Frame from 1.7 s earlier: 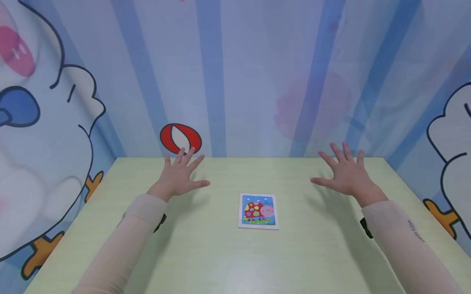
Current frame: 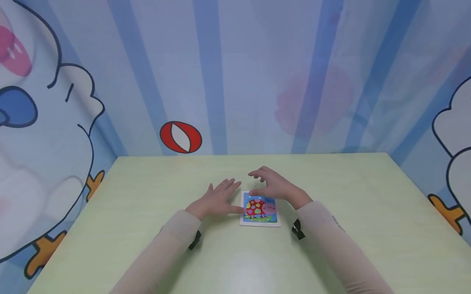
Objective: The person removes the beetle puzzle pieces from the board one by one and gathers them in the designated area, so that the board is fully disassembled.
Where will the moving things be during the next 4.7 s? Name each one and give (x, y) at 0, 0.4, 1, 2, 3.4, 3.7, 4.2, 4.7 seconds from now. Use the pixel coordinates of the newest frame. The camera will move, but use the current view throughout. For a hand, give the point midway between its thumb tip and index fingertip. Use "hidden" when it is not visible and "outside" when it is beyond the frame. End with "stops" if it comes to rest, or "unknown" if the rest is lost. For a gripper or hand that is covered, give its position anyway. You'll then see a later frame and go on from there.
blue corner puzzle piece with red and yellow patch: (248, 198) (248, 198) (249, 198) (250, 198) (255, 193) (268, 189) (286, 187) (290, 186)
right hand: (247, 181) (247, 189) (247, 193) (248, 193) (255, 186) (268, 181) (283, 179) (287, 179)

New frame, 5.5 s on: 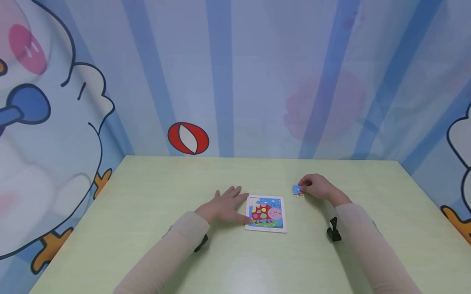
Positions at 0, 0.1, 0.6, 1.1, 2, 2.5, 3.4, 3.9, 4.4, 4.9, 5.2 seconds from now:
right hand: (294, 185) (294, 185) (292, 183) (277, 180) (259, 195) (257, 199) (258, 200) (258, 198) (260, 197) (262, 196) (264, 193)

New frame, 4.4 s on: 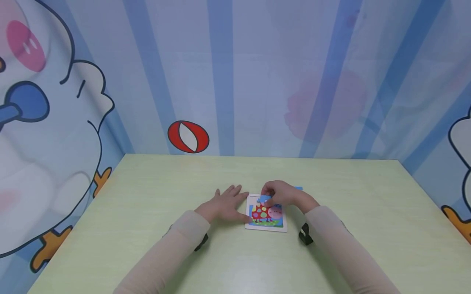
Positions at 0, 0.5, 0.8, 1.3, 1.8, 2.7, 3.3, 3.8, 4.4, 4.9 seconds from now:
blue edge puzzle piece with side tabs: (264, 200) (265, 199) (265, 199) (281, 191) (307, 186) (313, 190) stops
right hand: (261, 197) (262, 195) (264, 193) (278, 185) (300, 180) (308, 183) (307, 183) (302, 177) (281, 185) (271, 198)

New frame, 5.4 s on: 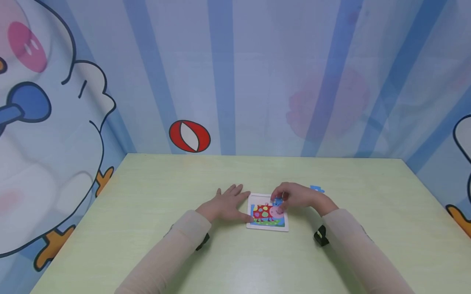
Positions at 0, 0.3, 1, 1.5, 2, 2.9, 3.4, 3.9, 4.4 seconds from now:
blue corner puzzle piece with pink patch: (277, 203) (278, 203) (278, 201) (277, 200) (278, 200) (279, 200) (289, 195) (314, 187) (330, 187)
right hand: (270, 201) (271, 202) (271, 202) (271, 198) (272, 198) (275, 194) (285, 190) (307, 182) (320, 182)

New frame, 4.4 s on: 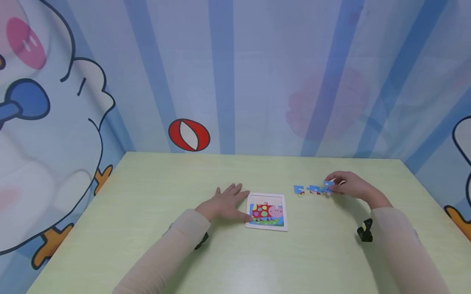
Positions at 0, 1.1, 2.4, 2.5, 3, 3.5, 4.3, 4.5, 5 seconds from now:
right hand: (319, 182) (323, 185) (296, 173) (290, 173) (270, 180) (255, 192) (251, 203) stops

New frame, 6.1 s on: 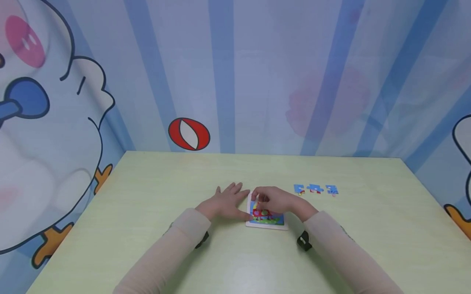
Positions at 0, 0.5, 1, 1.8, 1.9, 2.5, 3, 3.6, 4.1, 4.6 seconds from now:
red spotted puzzle piece with blue edge: (255, 207) (256, 207) (279, 203) (300, 204) (301, 205) (303, 206) (303, 207) (303, 208) (303, 208) hidden
right hand: (253, 200) (254, 198) (276, 193) (296, 196) (296, 196) (298, 197) (298, 197) (287, 191) (271, 193) (262, 201)

